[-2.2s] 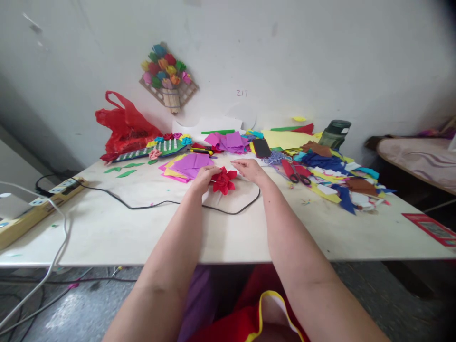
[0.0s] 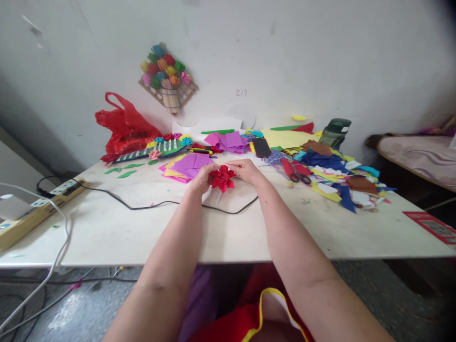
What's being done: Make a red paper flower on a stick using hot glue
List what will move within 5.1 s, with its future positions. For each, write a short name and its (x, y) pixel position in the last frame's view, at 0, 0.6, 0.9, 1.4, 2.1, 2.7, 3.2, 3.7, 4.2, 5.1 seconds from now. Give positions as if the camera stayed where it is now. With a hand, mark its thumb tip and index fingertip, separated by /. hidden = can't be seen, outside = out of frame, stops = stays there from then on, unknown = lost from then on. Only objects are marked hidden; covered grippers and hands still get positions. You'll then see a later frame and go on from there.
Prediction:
right hand: (227, 167)/(222, 166) (225, 170)/(220, 164) (224, 170)/(220, 169) (225, 172)/(219, 168) (226, 172)/(219, 170) (226, 170)/(222, 170) (226, 169)/(221, 170) (226, 170)/(222, 171) (228, 172)/(224, 172) (230, 174)/(226, 176)

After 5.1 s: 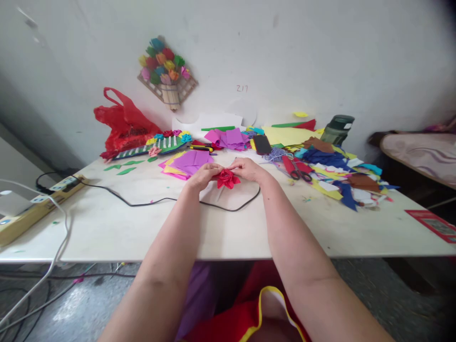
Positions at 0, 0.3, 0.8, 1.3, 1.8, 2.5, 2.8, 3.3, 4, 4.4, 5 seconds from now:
left hand: (225, 171)/(224, 173) (224, 170)/(222, 172) (224, 165)/(222, 168) (223, 162)/(219, 167) (222, 165)/(219, 166) (220, 167)/(219, 166) (219, 167)/(219, 166) (220, 170)/(220, 164) (222, 170)/(219, 165) (218, 168)/(218, 165) (216, 163)/(218, 164)

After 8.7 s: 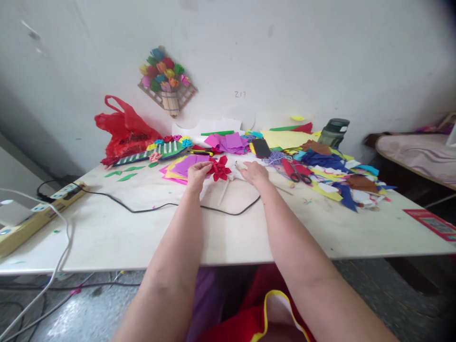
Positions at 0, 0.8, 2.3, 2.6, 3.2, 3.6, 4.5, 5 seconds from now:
white hot glue gun: (242, 169) (246, 158) (237, 160) (237, 160) (240, 154) (251, 144) (238, 173) hidden
right hand: (242, 170)/(243, 165) (244, 165)/(245, 163) (233, 169)/(236, 167) (233, 169)/(235, 166) (234, 164)/(240, 166) (240, 151)/(243, 156) (238, 164)/(238, 165) (230, 167)/(232, 163)

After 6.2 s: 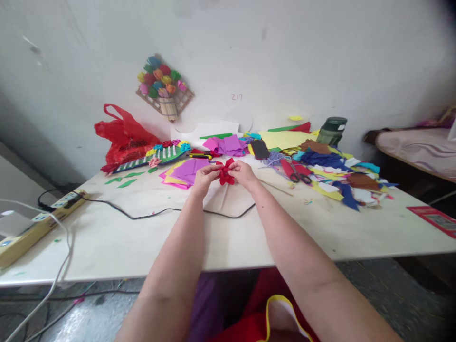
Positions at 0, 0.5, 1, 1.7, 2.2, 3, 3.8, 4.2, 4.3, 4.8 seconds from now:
red paper flower: (226, 172) (225, 172) (224, 170) (222, 174) (224, 173) (223, 175) (228, 172) (223, 182) (223, 182) (219, 175)
left hand: (221, 171)/(222, 167) (215, 171)/(220, 165) (225, 175)/(218, 156) (214, 172)/(216, 171) (219, 176)/(218, 175) (216, 171)/(222, 173) (206, 165)/(205, 165) (221, 171)/(219, 177) (222, 173)/(219, 179) (214, 168)/(212, 171)
right hand: (227, 172)/(229, 170) (227, 171)/(229, 169) (229, 169)/(230, 167) (227, 172)/(228, 168) (231, 171)/(229, 166) (233, 174)/(227, 164) (239, 171)/(231, 162) (233, 177)/(222, 167) (232, 178)/(221, 168) (235, 170)/(230, 164)

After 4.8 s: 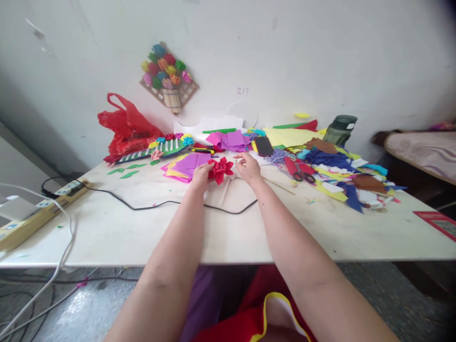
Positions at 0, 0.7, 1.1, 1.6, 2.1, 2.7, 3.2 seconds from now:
left hand: (216, 163)/(214, 165) (217, 161)/(212, 163) (219, 165)/(216, 162) (218, 166)/(216, 163) (216, 164)/(214, 160) (217, 163)/(216, 156) (216, 163)/(214, 156)

